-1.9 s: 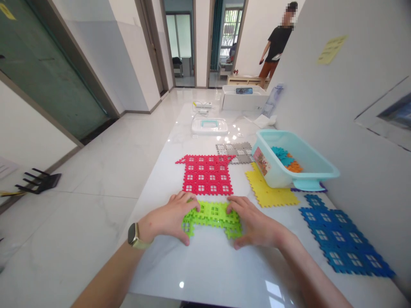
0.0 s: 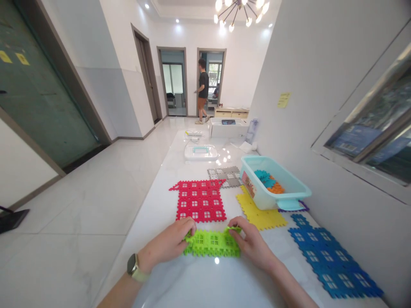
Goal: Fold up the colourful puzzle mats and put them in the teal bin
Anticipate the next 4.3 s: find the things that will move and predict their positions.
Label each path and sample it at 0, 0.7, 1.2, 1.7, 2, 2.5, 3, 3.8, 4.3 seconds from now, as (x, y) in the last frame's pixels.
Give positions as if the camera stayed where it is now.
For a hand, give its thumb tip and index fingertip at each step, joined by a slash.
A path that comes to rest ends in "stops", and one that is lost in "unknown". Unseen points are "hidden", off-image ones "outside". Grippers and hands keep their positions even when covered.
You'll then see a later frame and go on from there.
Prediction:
lime green puzzle mat: (212, 242) (209, 244) (209, 243) (209, 246) (210, 244) (211, 248) (213, 232) stops
left hand: (180, 243)/(193, 238) (193, 261)/(207, 235) (190, 258)/(196, 237) (182, 257)/(189, 245) (184, 254)/(195, 238) (190, 253)/(200, 233) (195, 238)/(203, 225) (196, 239)/(202, 228) (193, 242)/(196, 234)
right hand: (231, 231)/(229, 229) (223, 262)/(225, 250) (228, 261)/(227, 247) (230, 263)/(228, 251) (226, 260)/(227, 249) (228, 256)/(230, 244) (231, 243)/(225, 232) (229, 240)/(227, 233) (230, 240)/(227, 233)

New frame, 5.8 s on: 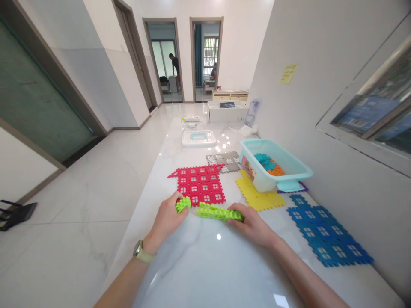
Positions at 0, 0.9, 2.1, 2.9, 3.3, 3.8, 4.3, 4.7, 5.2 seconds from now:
lime green puzzle mat: (213, 212) (217, 213) (214, 221) (212, 218) (213, 228) (219, 211) (209, 217) (208, 225) (209, 219)
left hand: (185, 208)/(184, 204) (207, 222)/(208, 209) (216, 233)/(215, 213) (216, 231)/(212, 211) (209, 233)/(210, 220) (211, 202)/(212, 199) (204, 208)/(208, 200) (206, 216)/(210, 207) (209, 219)/(206, 200)
right hand: (229, 220)/(228, 217) (225, 216)/(226, 214) (223, 231)/(218, 203) (222, 231)/(214, 212) (225, 246)/(216, 222) (231, 222)/(222, 205) (211, 235)/(214, 205) (205, 243)/(209, 204) (207, 236)/(207, 205)

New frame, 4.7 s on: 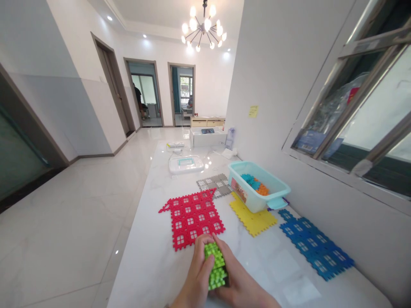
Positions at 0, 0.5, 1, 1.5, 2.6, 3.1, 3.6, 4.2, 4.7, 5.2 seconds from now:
lime green puzzle mat: (216, 265) (215, 258) (212, 255) (215, 258) (215, 260) (214, 257) (213, 258) (213, 258) (214, 260) (217, 260)
left hand: (212, 254)/(213, 241) (217, 257)/(207, 234) (217, 252)/(210, 234) (218, 257)/(215, 239) (216, 250)/(212, 236) (218, 250)/(212, 238) (220, 252)/(213, 240) (219, 251)/(212, 239) (217, 253)/(212, 236) (219, 256)/(215, 241)
right hand: (216, 290)/(212, 238) (217, 281)/(211, 240) (214, 279)/(216, 238) (213, 282)/(220, 238) (212, 288)/(222, 235) (212, 287)/(223, 235) (212, 286)/(223, 235) (213, 288)/(223, 235) (214, 287)/(221, 238) (216, 285)/(220, 242)

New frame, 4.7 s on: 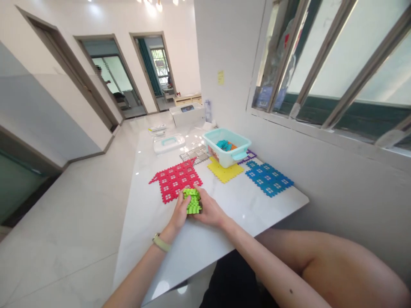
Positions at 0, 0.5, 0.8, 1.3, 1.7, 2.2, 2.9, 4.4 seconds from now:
lime green puzzle mat: (192, 202) (195, 201) (196, 200) (197, 199) (199, 198) (223, 141) (228, 146) (228, 146)
blue puzzle mat: (268, 179) (268, 179) (268, 179) (268, 179) (268, 179) (268, 179) (268, 189) (218, 229)
left hand: (191, 196)/(190, 188) (192, 196)/(191, 190) (192, 198)/(192, 190) (194, 199)/(193, 191) (191, 197)/(194, 187) (192, 198)/(195, 189) (203, 207)/(200, 192) (206, 214)/(211, 207)
right hand: (191, 215)/(193, 186) (193, 214)/(193, 188) (193, 213)/(193, 191) (192, 213)/(195, 190) (193, 212)/(198, 190) (222, 133)/(236, 122) (250, 196)/(254, 186) (205, 253)/(199, 234)

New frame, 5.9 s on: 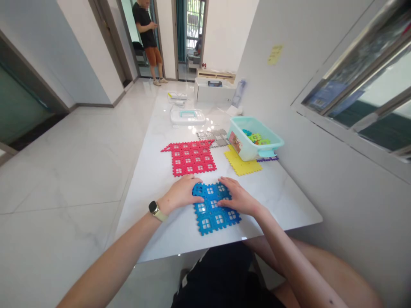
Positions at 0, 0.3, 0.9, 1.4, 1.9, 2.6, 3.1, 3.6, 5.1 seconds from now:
blue puzzle mat: (216, 207) (214, 201) (210, 187) (209, 188) (209, 188) (209, 190) (211, 184) (212, 176) (213, 178)
left hand: (204, 197)/(203, 184) (203, 201)/(202, 185) (199, 180)/(203, 173) (202, 187)/(201, 188) (201, 189)/(200, 187) (202, 195)/(201, 180) (202, 185)/(206, 177) (197, 181)/(212, 174) (199, 184)/(207, 180)
right hand: (219, 202)/(218, 180) (214, 199)/(212, 176) (212, 178)/(215, 175) (217, 193)/(216, 189) (219, 188)/(214, 180) (217, 188)/(216, 180) (218, 184)/(215, 177) (222, 178)/(215, 176) (223, 181)/(219, 180)

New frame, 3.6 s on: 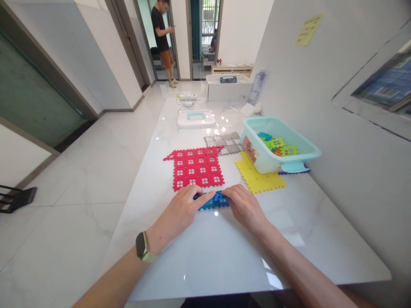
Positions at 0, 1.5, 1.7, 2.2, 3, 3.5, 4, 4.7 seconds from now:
blue puzzle mat: (213, 201) (216, 201) (215, 206) (217, 212) (217, 192) (217, 197) (213, 200) (216, 200)
left hand: (197, 202)/(215, 194) (200, 206)/(209, 200) (200, 208)/(209, 205) (203, 208)/(214, 205) (205, 205)/(212, 193) (212, 209)/(215, 198) (203, 207)/(211, 193) (205, 202)/(213, 189)
right hand: (229, 199)/(220, 197) (230, 202)/(225, 201) (229, 207)/(225, 207) (229, 213)/(224, 215) (232, 195)/(225, 188) (223, 198)/(219, 190) (229, 209)/(218, 207) (220, 210)/(220, 202)

